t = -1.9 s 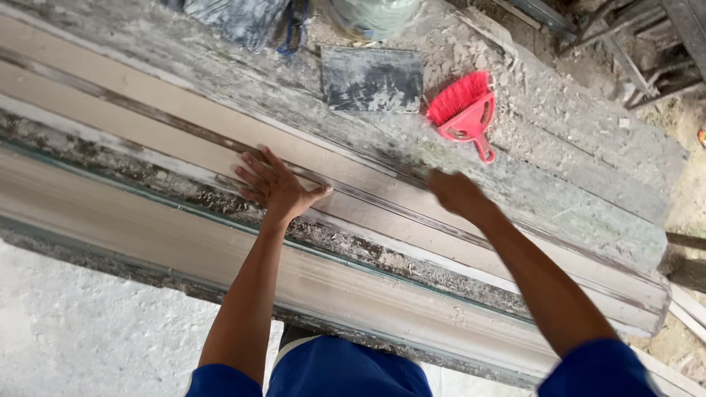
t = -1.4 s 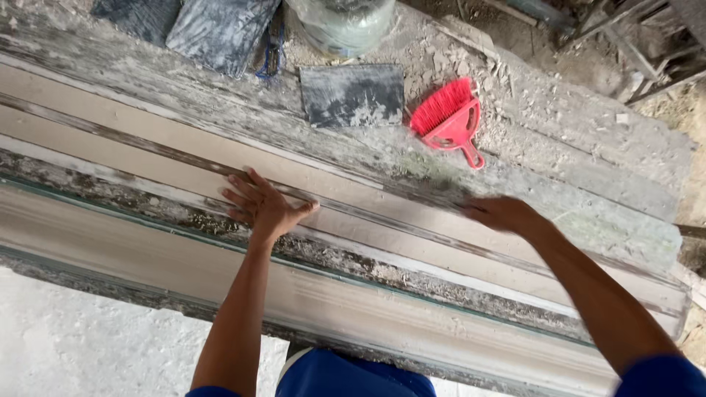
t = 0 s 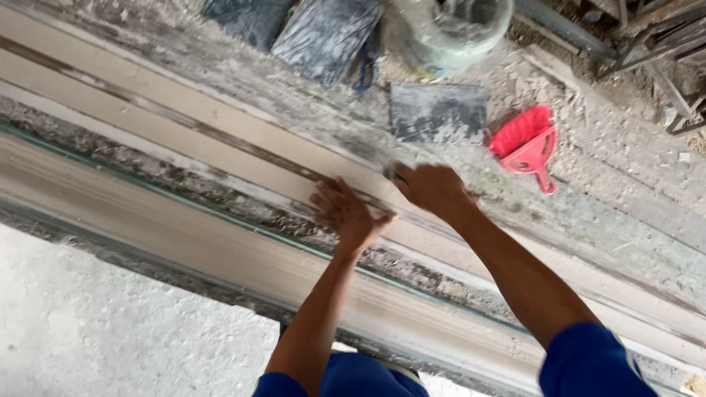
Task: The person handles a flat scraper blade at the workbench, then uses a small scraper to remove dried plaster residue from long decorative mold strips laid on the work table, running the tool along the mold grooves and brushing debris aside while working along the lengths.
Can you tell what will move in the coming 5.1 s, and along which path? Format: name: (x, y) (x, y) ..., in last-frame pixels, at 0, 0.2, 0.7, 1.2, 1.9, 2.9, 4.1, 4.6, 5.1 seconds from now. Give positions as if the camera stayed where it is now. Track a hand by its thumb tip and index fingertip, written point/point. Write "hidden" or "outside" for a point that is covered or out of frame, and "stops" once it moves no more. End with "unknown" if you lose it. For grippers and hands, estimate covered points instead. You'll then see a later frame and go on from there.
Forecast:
small hand scraper: (395, 173) (412, 181) (461, 209) (372, 166) (406, 185) (274, 123) (175, 74) (131, 47) (134, 59)
left hand: (397, 215)/(337, 181) (362, 196)/(309, 162) (299, 165)/(227, 126) (299, 173)/(230, 133) (304, 173)/(235, 133) (213, 130)/(135, 91) (219, 133)/(146, 91) (96, 80)/(14, 47) (107, 86)/(23, 54)
right hand: (400, 186)/(401, 172) (414, 194)/(417, 180) (450, 210)/(456, 193) (373, 177)/(375, 163) (399, 191)/(404, 174) (272, 129)/(283, 119) (175, 89)/(189, 79) (127, 58)/(143, 48) (128, 64)/(148, 57)

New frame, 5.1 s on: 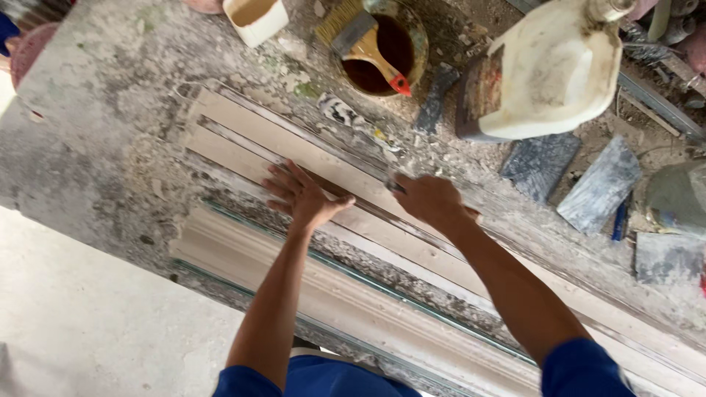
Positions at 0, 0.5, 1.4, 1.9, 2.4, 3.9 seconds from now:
small hand scraper: (396, 186) (426, 202) (299, 134) (264, 121) (254, 107) (500, 238)
left hand: (351, 198)/(283, 166) (295, 168)/(236, 117) (282, 165)/(221, 111) (290, 166)/(225, 114) (287, 165)/(227, 112) (273, 162)/(214, 112)
right hand: (397, 194)/(403, 182) (418, 209)/(421, 190) (303, 143)/(313, 133) (265, 131)/(279, 124) (260, 117)/(273, 109) (488, 231)/(495, 239)

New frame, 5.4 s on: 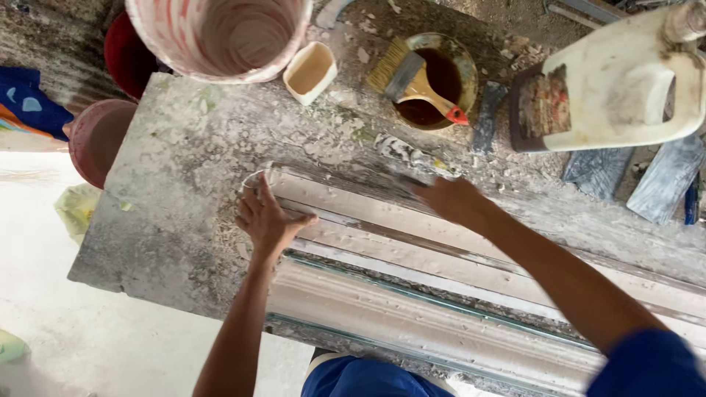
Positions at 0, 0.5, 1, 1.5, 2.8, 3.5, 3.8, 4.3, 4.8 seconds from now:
small hand scraper: (413, 183) (365, 161) (391, 163) (382, 174) (304, 131) (372, 173) (443, 158) (331, 268) (208, 263)
dirty white crumpled rag: (400, 151) (400, 151) (400, 151) (400, 151) (400, 151) (400, 151) (408, 142) (305, 246) (162, 272)
left hand: (316, 219)/(256, 176) (328, 221)/(271, 181) (334, 222)/(275, 182) (336, 223)/(277, 183) (331, 220)/(277, 179) (325, 210)/(272, 168) (320, 199)/(273, 155) (315, 270)/(313, 256) (182, 277)/(198, 277)
right hand: (432, 197)/(406, 181) (383, 173)/(366, 157) (390, 170)/(385, 149) (383, 177)/(375, 162) (313, 147)/(307, 138) (370, 183)/(372, 159) (436, 173)/(452, 159) (328, 284)/(341, 275) (208, 279)/(217, 252)

